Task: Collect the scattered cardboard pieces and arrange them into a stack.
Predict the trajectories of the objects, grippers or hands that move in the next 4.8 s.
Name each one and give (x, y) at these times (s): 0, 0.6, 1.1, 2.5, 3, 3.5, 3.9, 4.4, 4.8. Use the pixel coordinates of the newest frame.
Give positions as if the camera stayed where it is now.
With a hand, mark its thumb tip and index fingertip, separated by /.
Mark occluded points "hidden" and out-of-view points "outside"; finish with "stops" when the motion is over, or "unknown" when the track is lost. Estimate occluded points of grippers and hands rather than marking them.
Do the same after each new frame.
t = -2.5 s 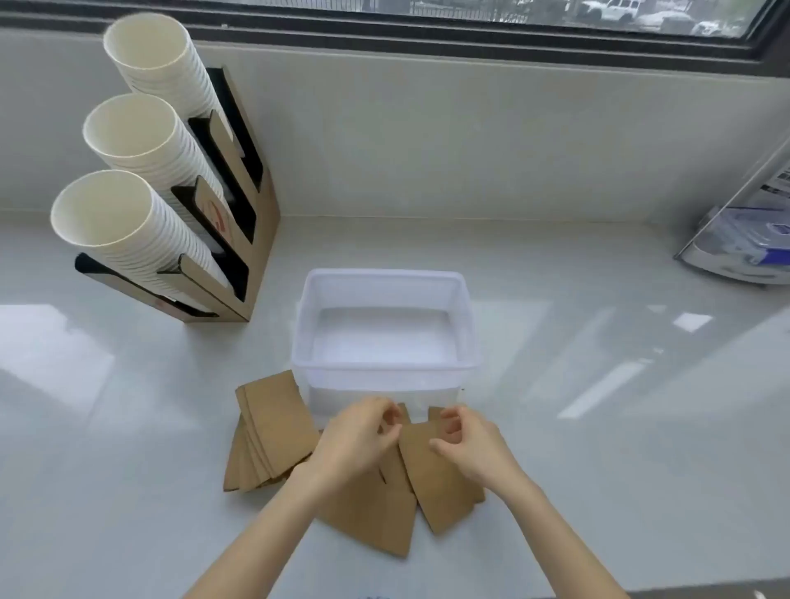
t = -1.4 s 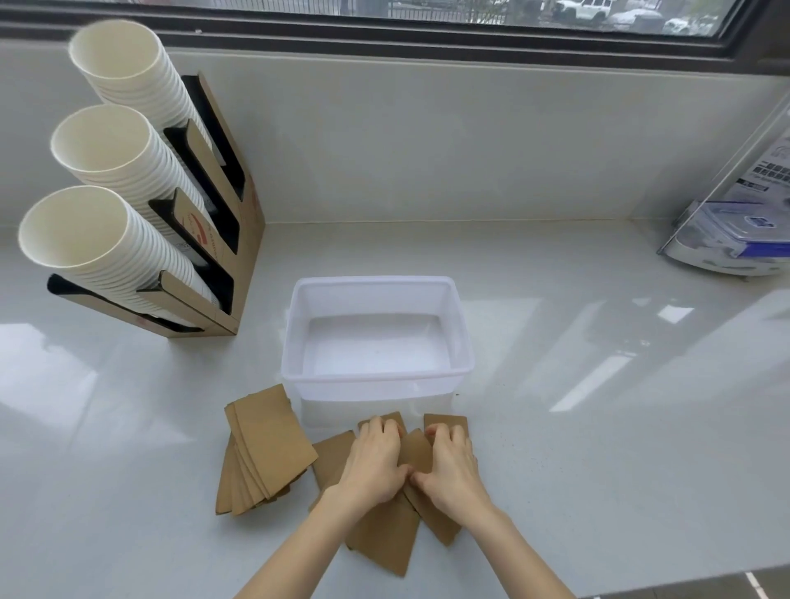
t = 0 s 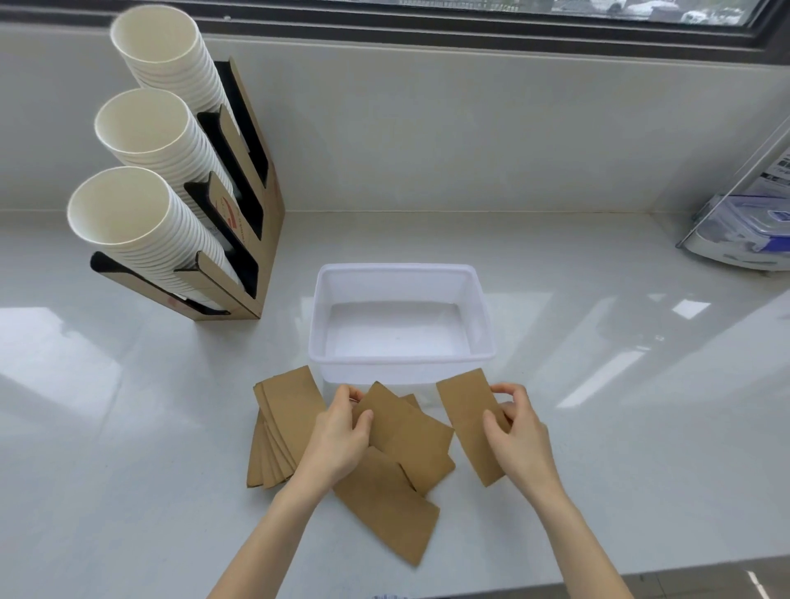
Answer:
brown cardboard sleeve: (402, 426) (366, 409) (320, 439) hidden hidden hidden hidden hidden hidden
brown cardboard sleeve: (475, 425) (401, 426) (350, 411) hidden hidden hidden hidden hidden hidden
brown cardboard sleeve: (426, 463) (426, 463) (415, 447) (360, 410) (322, 403) (319, 407) (322, 409) hidden hidden
brown cardboard sleeve: (389, 510) (389, 510) (389, 510) (389, 510) (379, 502) (420, 462) (392, 418) (351, 418) (311, 405)
left hand: (367, 404)/(367, 401) (353, 397)/(367, 397) (317, 395)/(320, 387) (323, 393)/(317, 382) (283, 391)/(277, 381) (281, 393)/(276, 381) (296, 394)/(295, 382) (322, 399)/(311, 385) (274, 392)/(262, 382)
right hand: (490, 407)/(487, 385) (406, 411)/(392, 387) (410, 449)/(438, 417) (383, 396)/(379, 373) (362, 508)/(390, 448) (423, 434)/(414, 417) (403, 383)/(384, 370) (348, 392)/(340, 366) (369, 438)/(388, 408)

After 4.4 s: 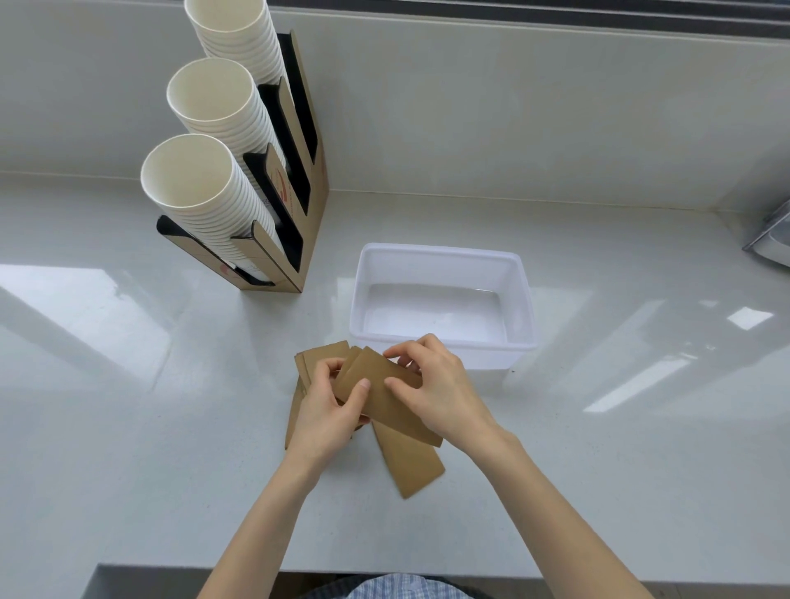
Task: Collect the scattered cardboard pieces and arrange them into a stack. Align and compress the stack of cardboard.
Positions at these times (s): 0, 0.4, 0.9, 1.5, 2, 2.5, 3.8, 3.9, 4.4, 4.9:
brown cardboard sleeve: (389, 394) (350, 378) (351, 378) (355, 380) hidden hidden hidden hidden hidden hidden
brown cardboard sleeve: (409, 455) (409, 455) (423, 426) (409, 384) (405, 381) (466, 405) (448, 376) (438, 377) (402, 380) (337, 376)
left hand: (363, 372)/(353, 358) (317, 361)/(307, 351) (318, 361)/(308, 351) (345, 368)/(343, 357) (378, 367)/(367, 352) (431, 400)/(429, 386) (434, 377)/(422, 347) (424, 375)/(412, 343) (386, 365)/(370, 334) (324, 359)/(310, 340)
right hand: (389, 367)/(382, 342) (404, 415)/(423, 388) (416, 446)/(445, 414) (415, 416)/(422, 356) (425, 394)/(434, 338) (504, 410)/(495, 374) (469, 400)/(470, 380) (460, 400)/(461, 383) (410, 375)/(405, 366) (355, 363)/(355, 357)

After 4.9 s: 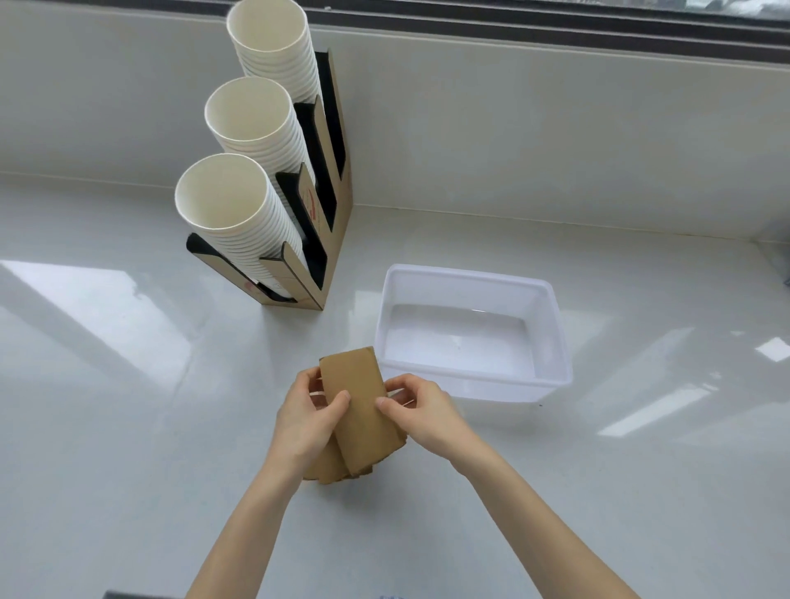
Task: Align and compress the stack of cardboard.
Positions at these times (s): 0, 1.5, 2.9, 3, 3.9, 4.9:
stack of brown cardboard sleeves: (339, 455) (336, 414) (424, 435) (424, 427) (335, 437) (330, 448)
left hand: (346, 386)/(331, 364) (340, 402)/(334, 389) (413, 482)/(394, 388) (417, 477)/(395, 384) (326, 476)/(315, 387) (314, 496)/(303, 408)
right hand: (378, 393)/(377, 384) (347, 406)/(360, 386) (412, 477)/(413, 420) (410, 473)/(409, 420) (341, 473)/(335, 388) (368, 475)/(374, 396)

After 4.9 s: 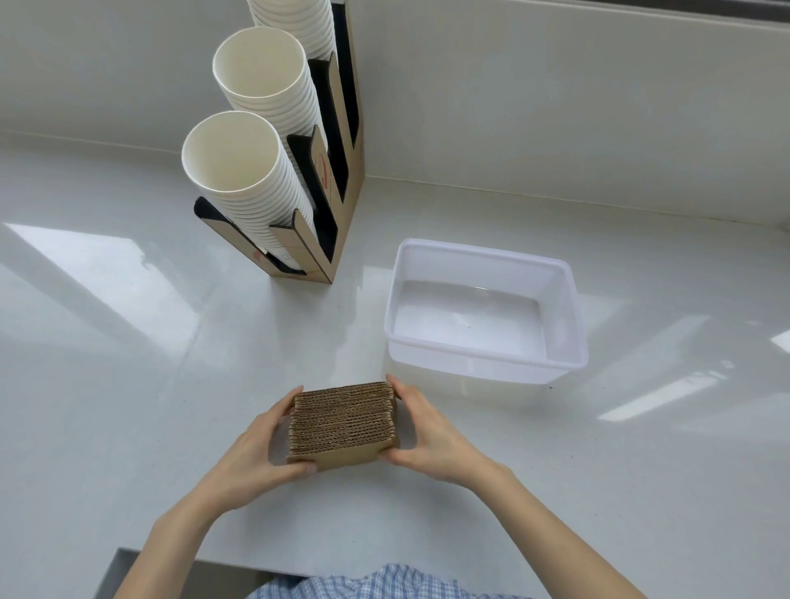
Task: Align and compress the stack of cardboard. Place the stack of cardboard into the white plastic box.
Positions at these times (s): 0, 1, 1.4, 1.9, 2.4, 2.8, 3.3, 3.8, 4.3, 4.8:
stack of brown cardboard sleeves: (343, 424) (452, 424) (458, 426) (472, 397) (482, 347) (498, 311) (542, 288) (532, 307) stops
left hand: (323, 469)/(313, 382) (421, 460)/(422, 378) (429, 450)/(431, 387) (442, 396)/(441, 355) (448, 325)/(458, 319) (472, 267)/(477, 281) (538, 249)/(533, 264) (530, 286)/(526, 297) (530, 293)/(527, 301) (531, 295)/(526, 306)
right hand: (377, 451)/(385, 373) (474, 465)/(481, 396) (483, 472)/(490, 405) (515, 422)/(504, 367) (516, 361)/(514, 327) (525, 316)/(510, 315) (553, 296)/(547, 295) (536, 311)/(534, 306) (538, 314)/(518, 324) (582, 291)/(539, 294)

